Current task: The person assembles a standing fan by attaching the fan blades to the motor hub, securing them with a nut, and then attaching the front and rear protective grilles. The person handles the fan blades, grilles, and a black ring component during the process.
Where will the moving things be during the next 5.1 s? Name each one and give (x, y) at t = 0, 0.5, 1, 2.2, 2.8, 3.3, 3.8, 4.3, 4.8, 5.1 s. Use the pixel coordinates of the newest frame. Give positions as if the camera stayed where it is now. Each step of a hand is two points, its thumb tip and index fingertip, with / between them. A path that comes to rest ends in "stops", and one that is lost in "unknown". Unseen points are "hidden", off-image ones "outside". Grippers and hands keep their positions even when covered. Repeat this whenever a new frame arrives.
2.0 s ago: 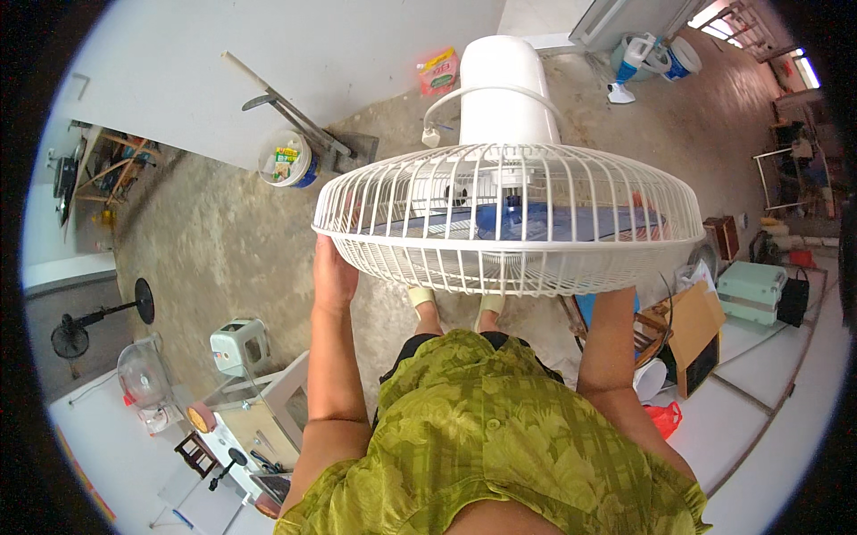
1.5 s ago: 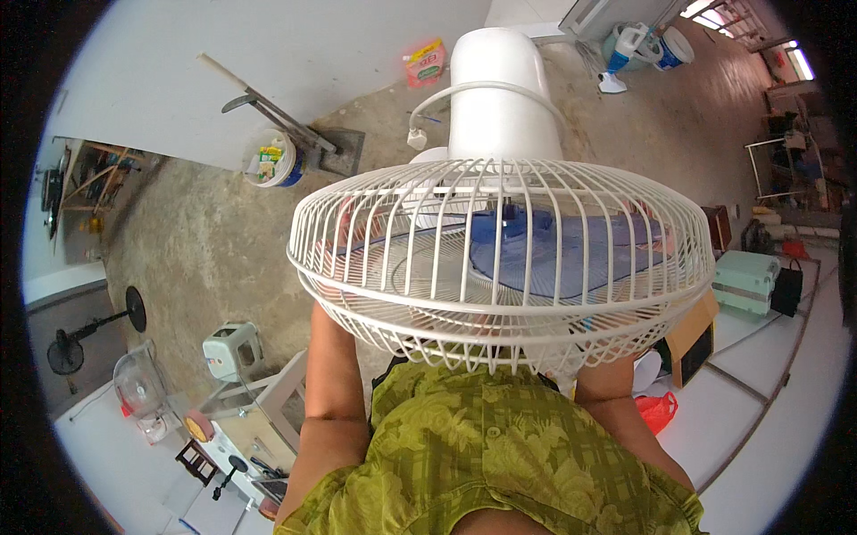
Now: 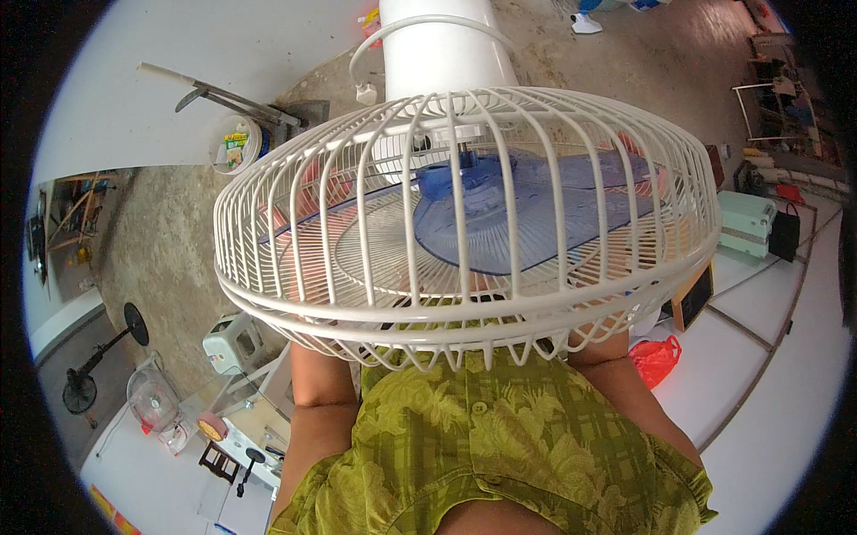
white standing fan with wire grille: (465, 218) (459, 191) (450, 132) (421, 131) (390, 123) (406, 118) (338, 105) (320, 113) (304, 143) (292, 172)
left hand: (298, 240)/(305, 219) (308, 218)/(317, 194) (327, 194)/(336, 169) (346, 163)/(369, 141) (350, 150)/(381, 125) (364, 129)/(391, 107) (374, 132)/(394, 116) (368, 133)/(383, 119) (356, 134)/(372, 117) (350, 143)/(367, 123)

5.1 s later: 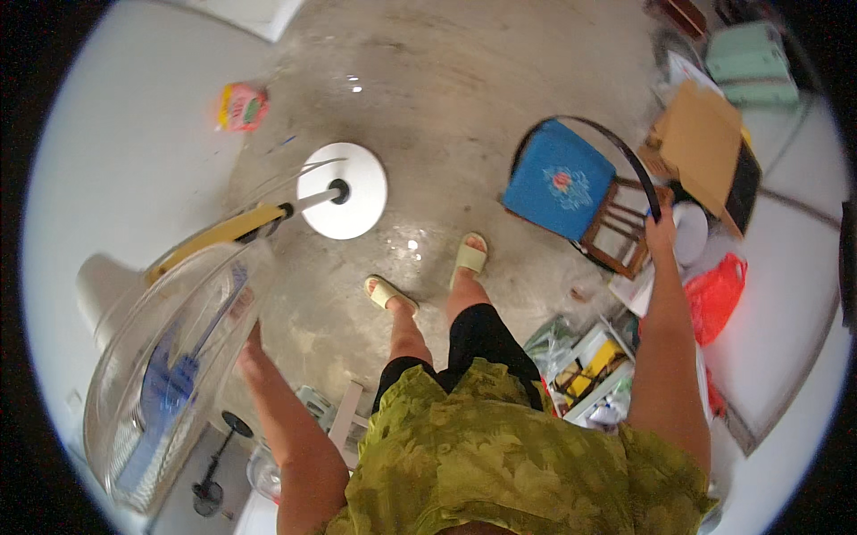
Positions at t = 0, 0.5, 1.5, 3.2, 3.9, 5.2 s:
white standing fan with wire grille: (174, 372) (217, 312) (226, 276) (244, 257) (240, 255) (238, 269)
black plastic ring: (587, 187) (579, 244) (150, 316) (173, 333) (206, 355) (183, 365)
left hand: (198, 317)/(203, 287) (212, 309)/(213, 276) (203, 306)/(200, 280) (225, 293)/(211, 261) (220, 288)/(209, 257) (213, 289)/(206, 257)
right hand: (649, 219)/(659, 209) (662, 279)/(666, 267) unknown

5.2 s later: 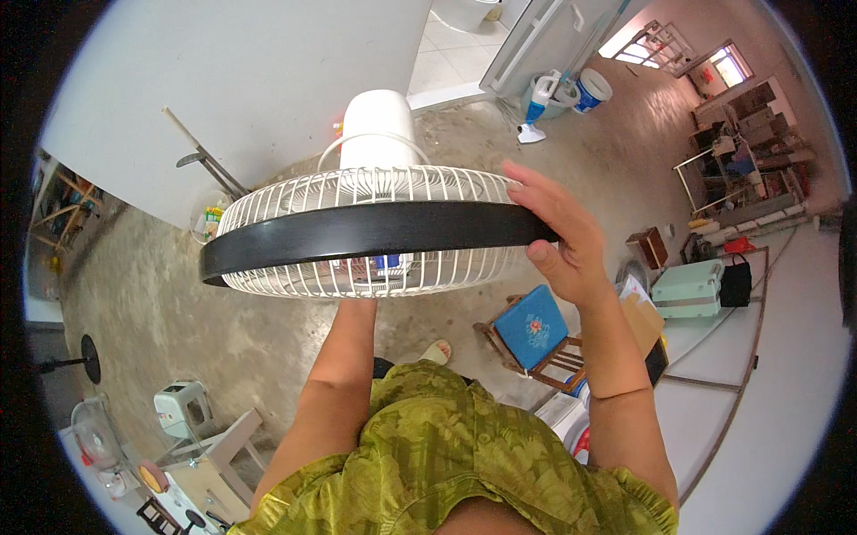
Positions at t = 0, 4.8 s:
black plastic ring: (382, 237) (369, 203)
right hand: (528, 253)/(513, 192) (517, 247)/(515, 237)

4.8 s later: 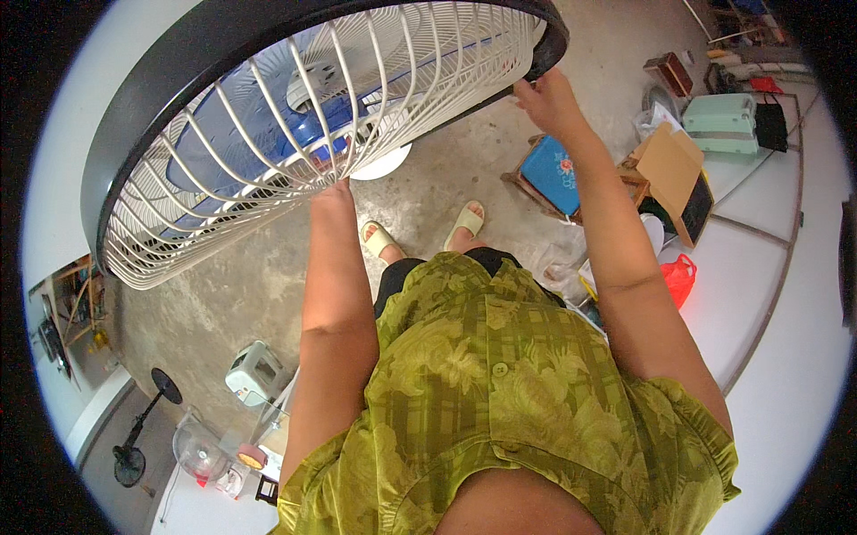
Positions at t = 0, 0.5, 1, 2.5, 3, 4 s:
white standing fan with wire grille: hidden hidden (293, 125) (305, 120) (320, 115) (342, 126)
black plastic ring: (315, 94) (322, 88) (292, 95) (300, 97) (310, 84) (336, 100)
right hand: (514, 81)/(509, 69) (494, 86)/(492, 64) (470, 80)/(467, 52) (472, 107)/(457, 48) (481, 104)/(469, 60) (479, 97)/(467, 63)

